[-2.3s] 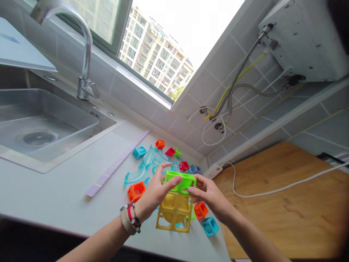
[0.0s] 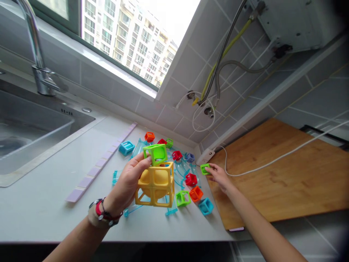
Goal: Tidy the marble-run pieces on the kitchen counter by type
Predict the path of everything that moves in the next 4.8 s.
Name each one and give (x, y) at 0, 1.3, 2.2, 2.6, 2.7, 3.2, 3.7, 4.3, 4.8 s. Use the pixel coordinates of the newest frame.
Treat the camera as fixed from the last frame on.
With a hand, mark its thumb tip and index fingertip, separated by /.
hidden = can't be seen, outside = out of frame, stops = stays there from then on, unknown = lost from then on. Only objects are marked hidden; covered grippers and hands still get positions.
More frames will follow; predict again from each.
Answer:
green marble-run cube: (206, 169) (201, 217) stops
green marble-run cube: (155, 154) (142, 146) (151, 151) (175, 187) (181, 200) (192, 198) (177, 181) (196, 170) (187, 153)
yellow marble-run cube: (164, 176) (152, 165) (160, 170) (165, 215) (170, 229) (176, 237) (171, 209) (176, 206) (177, 206)
yellow marble-run cube: (163, 196) (153, 185) (159, 190) (149, 241) (151, 255) outside (160, 232) (167, 233) (170, 234)
yellow marble-run cube: (146, 177) (134, 168) (143, 171) (150, 201) (155, 214) (160, 220) (157, 200) (162, 199) (163, 201)
yellow marble-run cube: (145, 195) (133, 187) (141, 190) (136, 220) (138, 231) (146, 237) (145, 219) (151, 220) (153, 221)
left hand: (156, 160)/(158, 153) (141, 150)/(147, 146) (150, 155)/(155, 152) (171, 184)/(172, 188) (179, 198)/(181, 203) (186, 205)/(191, 200) (174, 183)/(179, 183) (173, 182)/(175, 185) (175, 183)/(177, 188)
right hand: (204, 168)/(206, 165) (202, 227)/(199, 211) (202, 213)/(202, 200) (204, 215)/(199, 204) (201, 228)/(196, 203) (200, 204)/(193, 187) (195, 187)/(179, 166) (204, 171)/(196, 161) (194, 151)/(190, 146)

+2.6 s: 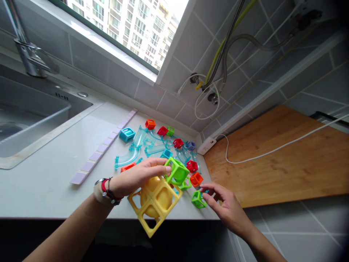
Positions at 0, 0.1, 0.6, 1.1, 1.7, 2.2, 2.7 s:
green marble-run cube: (176, 172) (182, 184) (191, 182) (170, 162) (190, 157) (183, 140) (151, 128)
yellow marble-run cube: (166, 196) (172, 209) (177, 216) (172, 192) (177, 189) stops
yellow marble-run cube: (152, 219) (154, 231) (160, 236) (162, 211) (169, 212) stops
yellow marble-run cube: (152, 184) (157, 196) (162, 201) (159, 183) (163, 183) stops
yellow marble-run cube: (139, 201) (141, 210) (148, 215) (147, 200) (153, 201) (155, 202) (152, 202)
left hand: (173, 169)/(174, 173) (180, 181)/(183, 186) (188, 188)/(192, 184) (175, 168)/(181, 168) (174, 167)/(177, 170) stops
right hand: (204, 197)/(199, 188) (201, 209)/(196, 187) (201, 188)/(194, 172) (196, 172)/(180, 153) (206, 157)/(197, 148) (196, 138)/(192, 133) (151, 127)/(154, 123)

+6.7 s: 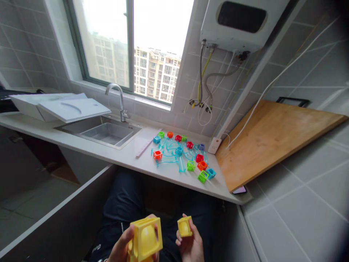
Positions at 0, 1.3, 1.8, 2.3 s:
yellow marble-run cube: (185, 226) (171, 169) stops
yellow marble-run cube: hidden hidden (173, 229) (187, 219)
yellow marble-run cube: hidden hidden (151, 232) (134, 188)
yellow marble-run cube: hidden hidden (145, 261) (134, 204)
right hand: (192, 220)/(186, 216) (170, 173)/(174, 166) (175, 226)/(170, 216) (190, 215)/(186, 216)

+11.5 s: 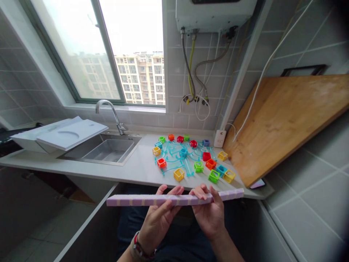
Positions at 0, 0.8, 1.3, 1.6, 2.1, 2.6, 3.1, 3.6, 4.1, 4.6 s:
lilac snake twist puzzle: (177, 200) (178, 198) (181, 198) (180, 194) (178, 197) (181, 203) (182, 202) (184, 204) (183, 196) (184, 184)
left hand: (170, 198)/(166, 187) (176, 199)/(173, 194) (177, 197)/(174, 194) (177, 194)/(175, 192) (177, 196)/(176, 185) (180, 199)/(180, 188) (179, 200)/(181, 187) (182, 204)/(183, 188) (182, 200)/(184, 190) (183, 201)/(183, 190)
right hand: (210, 186)/(207, 189) (190, 199)/(186, 200) (187, 201)/(185, 199) (181, 207)/(183, 197) (181, 202)/(178, 198) (187, 200)/(185, 196) (189, 200)/(184, 198) (186, 201)/(183, 196) (181, 209)/(183, 204) (184, 206)/(184, 205)

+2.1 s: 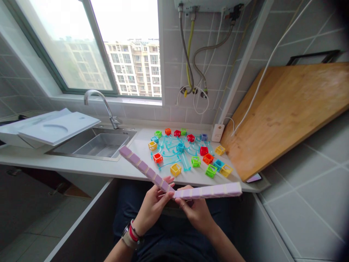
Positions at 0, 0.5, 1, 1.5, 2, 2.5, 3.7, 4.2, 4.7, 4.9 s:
lilac snake twist puzzle: (174, 194) (178, 200) (178, 199) (180, 201) (180, 193) (181, 180) (189, 182) (184, 180) stops
left hand: (174, 193)/(173, 181) (177, 196)/(177, 185) (175, 198)/(178, 183) (179, 202)/(180, 184) (179, 197)/(181, 186) (180, 198)/(180, 186) (186, 215)/(186, 199) (186, 214)/(185, 196) (185, 212)/(186, 197) (186, 213)/(189, 203)
right hand: (177, 200)/(175, 195) (184, 197)/(182, 193) (185, 198)/(181, 195) (183, 198)/(179, 192) (178, 207)/(180, 200) (181, 203)/(180, 202) (192, 183)/(191, 179) (182, 197)/(182, 197) (181, 201)/(180, 199) (183, 203)/(182, 203)

